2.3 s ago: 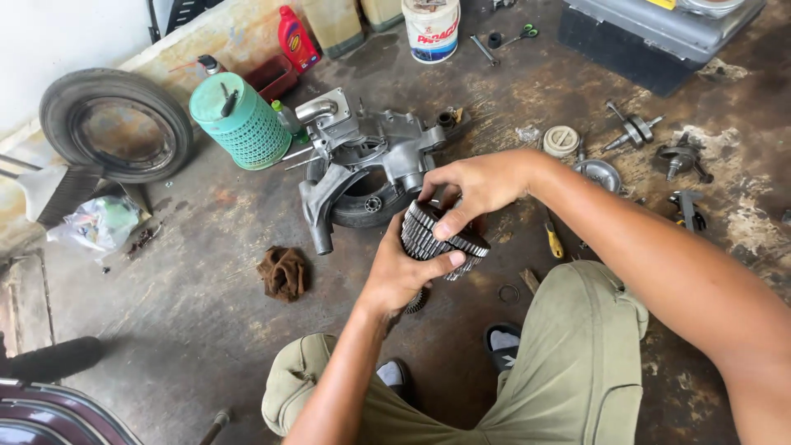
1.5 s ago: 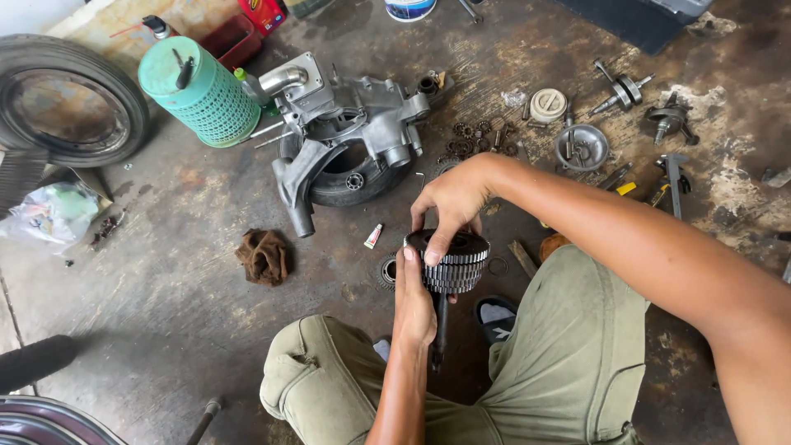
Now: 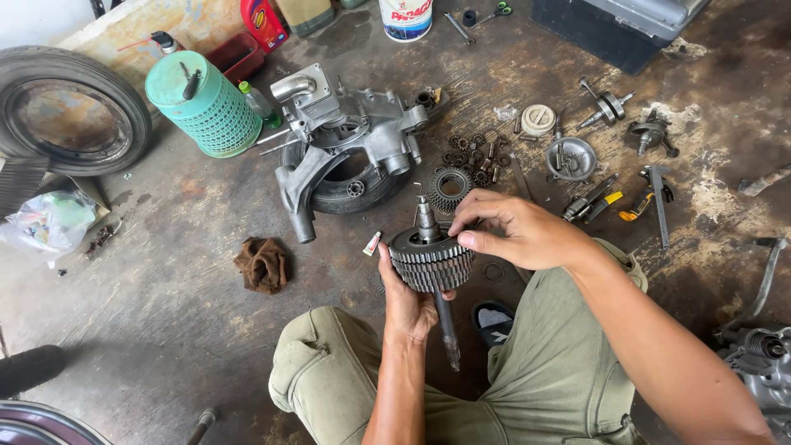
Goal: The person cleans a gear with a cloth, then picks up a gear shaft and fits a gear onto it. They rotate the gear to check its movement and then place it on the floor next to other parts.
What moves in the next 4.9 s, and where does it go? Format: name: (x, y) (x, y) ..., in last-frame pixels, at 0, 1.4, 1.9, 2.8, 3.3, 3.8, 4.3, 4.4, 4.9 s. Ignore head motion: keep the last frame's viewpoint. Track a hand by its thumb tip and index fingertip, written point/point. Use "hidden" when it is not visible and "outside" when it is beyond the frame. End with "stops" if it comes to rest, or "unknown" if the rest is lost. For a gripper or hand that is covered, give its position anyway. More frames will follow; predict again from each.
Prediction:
large flat ring gear: (430, 245) (434, 249) (440, 250) (445, 246) stops
left hand: (371, 243)/(428, 245) (374, 243)/(438, 246) (383, 241)/(450, 244) (383, 241)/(448, 241) stops
right hand: (467, 237)/(456, 237) (474, 243)/(460, 249) (475, 287)/(460, 254) (489, 270)/(467, 243) (489, 267)/(467, 241) (485, 263)/(467, 237) (480, 261)/(463, 236) (473, 264)/(462, 237) (458, 267)/(463, 243)

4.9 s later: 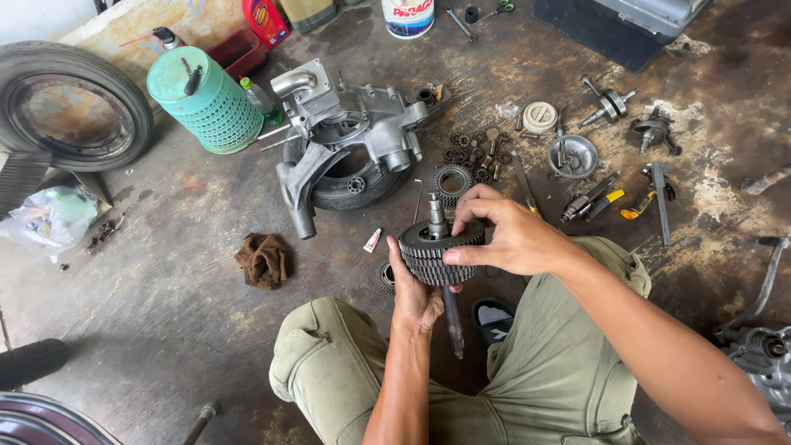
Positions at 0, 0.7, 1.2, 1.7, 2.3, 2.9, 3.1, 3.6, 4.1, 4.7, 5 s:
gear shaft with stacked gears: (441, 262) (400, 258) (331, 243) (329, 260) (330, 257) (318, 264) (323, 262) (327, 260) (324, 261) (337, 261) (339, 259)
large flat ring gear: (441, 237) (424, 156) (395, 188) (407, 203) (405, 207) (423, 235) (425, 235) (420, 225) stops
small stepped gear cluster: (387, 276) (387, 276) (387, 276) (387, 276) (387, 276) (387, 276) (387, 276) (386, 257) (410, 245) (434, 242) (433, 245)
left hand: (379, 238)/(437, 237) (344, 255)/(392, 242) (257, 252)/(315, 218) (271, 269)/(314, 245) (279, 264)/(315, 247) (274, 271)/(309, 258) (278, 269)/(312, 256) (290, 268)/(316, 253) (290, 268)/(317, 256) (301, 268)/(327, 258) (304, 265)/(329, 256)
right hand: (452, 262)/(457, 238) (438, 166)/(449, 161) (403, 185)/(420, 188) (403, 178)/(417, 200) (406, 193)/(417, 210) (425, 261)/(433, 244) (429, 263)/(435, 248) (395, 271)/(365, 248) (411, 262)/(391, 227) (432, 260)/(415, 224) (431, 261)/(409, 234)

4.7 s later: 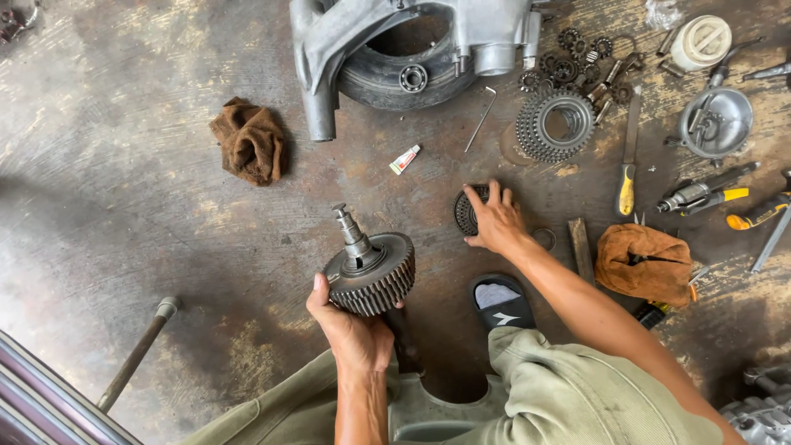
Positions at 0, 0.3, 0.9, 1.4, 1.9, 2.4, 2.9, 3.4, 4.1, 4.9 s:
gear shaft with stacked gears: (370, 274) (373, 272) (380, 275) (386, 275) (382, 275) (381, 275) (383, 275) (386, 274) (386, 275) (393, 279)
large flat ring gear: (480, 211) (478, 213) (497, 222) (496, 230) (472, 211) stops
small stepped gear cluster: (477, 210) (474, 212) (479, 222) (474, 231) (467, 210) (477, 209) (478, 208) (518, 209) (524, 207) (539, 205)
left hand: (315, 280)/(354, 260) (320, 274)/(358, 257) (326, 275)/(364, 259) (333, 276)/(374, 260) (329, 277)/(368, 261) (328, 276)/(367, 261) (332, 275)/(370, 261) (334, 273)/(373, 258) (335, 275)/(372, 261) (342, 276)/(379, 265)
right hand: (470, 239)/(465, 186) (468, 239)/(452, 193) (476, 259)/(482, 188) (468, 264)/(474, 196) (474, 246)/(446, 199) (481, 234)/(466, 188) (481, 241)/(458, 199) (510, 237)/(504, 189) (517, 234)/(510, 190) (463, 238)/(466, 180)

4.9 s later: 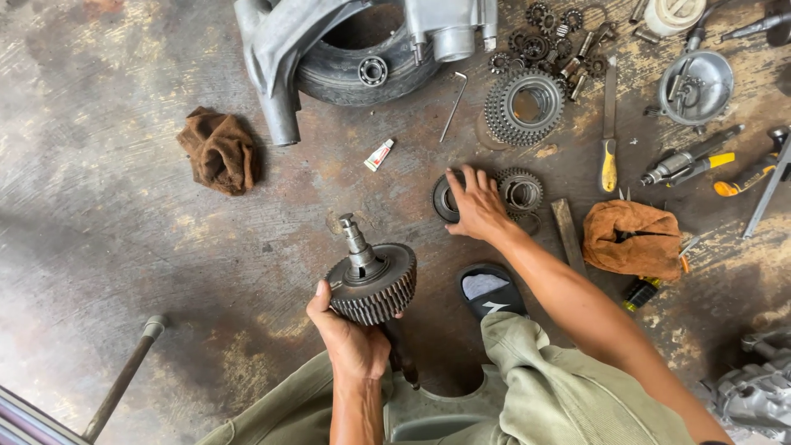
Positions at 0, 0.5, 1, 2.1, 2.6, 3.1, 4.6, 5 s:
gear shaft with stacked gears: (371, 283) (368, 281) (368, 281) (375, 282) (395, 294) (397, 301) (411, 330) (396, 313)
large flat ring gear: (457, 198) (454, 203) (451, 205) (449, 214) (455, 206) (459, 209) (469, 217) (473, 212)
left hand: (318, 285)/(356, 270) (314, 285)/(353, 266) (317, 286)/(351, 268) (328, 290)/(359, 254) (350, 308)/(374, 249) (347, 310)/(377, 243) (337, 313)/(408, 261) (324, 299)/(389, 248)
right hand: (450, 228)/(449, 169) (490, 191)/(442, 182) (482, 187)/(440, 184) (477, 195)/(436, 199) (486, 190)/(442, 191) (492, 186)/(454, 187) (512, 185)/(449, 200) (518, 178)/(449, 196)

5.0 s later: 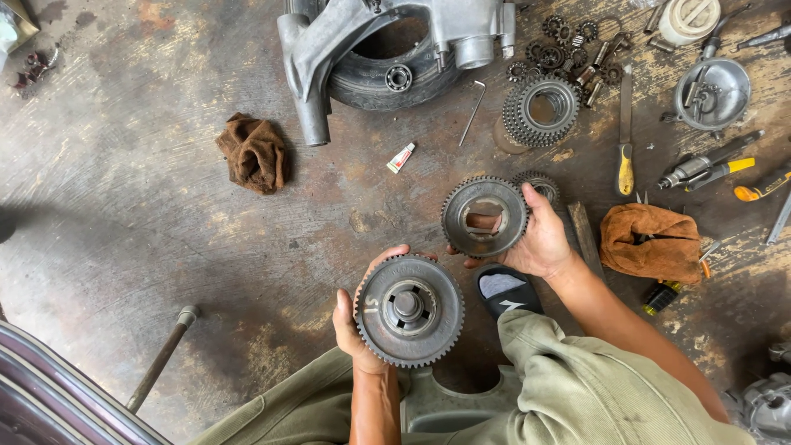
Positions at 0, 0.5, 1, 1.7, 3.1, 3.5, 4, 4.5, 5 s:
gear shaft with stacked gears: (408, 309) (410, 306) (399, 303) (409, 294) (407, 298) (404, 296) stops
large flat ring gear: (484, 216) (492, 216) (470, 230) (485, 226) (497, 240) (495, 249) (495, 254) (493, 237) (491, 240)
left hand: (341, 292)/(402, 248) (339, 288)/(402, 245) (330, 290)/(388, 246) (352, 291)/(381, 238) (348, 286)/(388, 239) (346, 287)/(382, 238) (346, 293)/(384, 241) (335, 293)/(374, 238) (343, 291)/(378, 239)
right hand: (528, 184)/(461, 201) (541, 203)/(469, 198) (470, 266)/(465, 207) (475, 261)/(487, 187) (490, 287)/(495, 186) (491, 302)/(488, 197) (491, 310)/(484, 202) (556, 197)/(461, 203) (551, 201)/(454, 192)

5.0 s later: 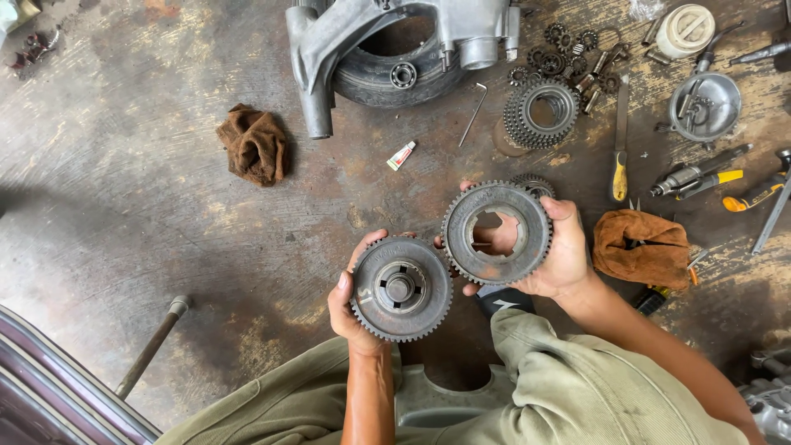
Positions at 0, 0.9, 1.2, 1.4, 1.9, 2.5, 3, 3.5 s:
large flat ring gear: (497, 232) (451, 211) stops
small stepped gear cluster: (536, 188) (536, 188) (536, 188) (531, 192) (523, 197) (534, 196) stops
right hand: (558, 195)/(460, 185) (465, 192)/(462, 185) (463, 211)/(468, 194) (489, 202)/(501, 179) (511, 223)/(514, 178) (486, 215)/(489, 175) (450, 238)/(466, 184) (446, 235)/(464, 187)

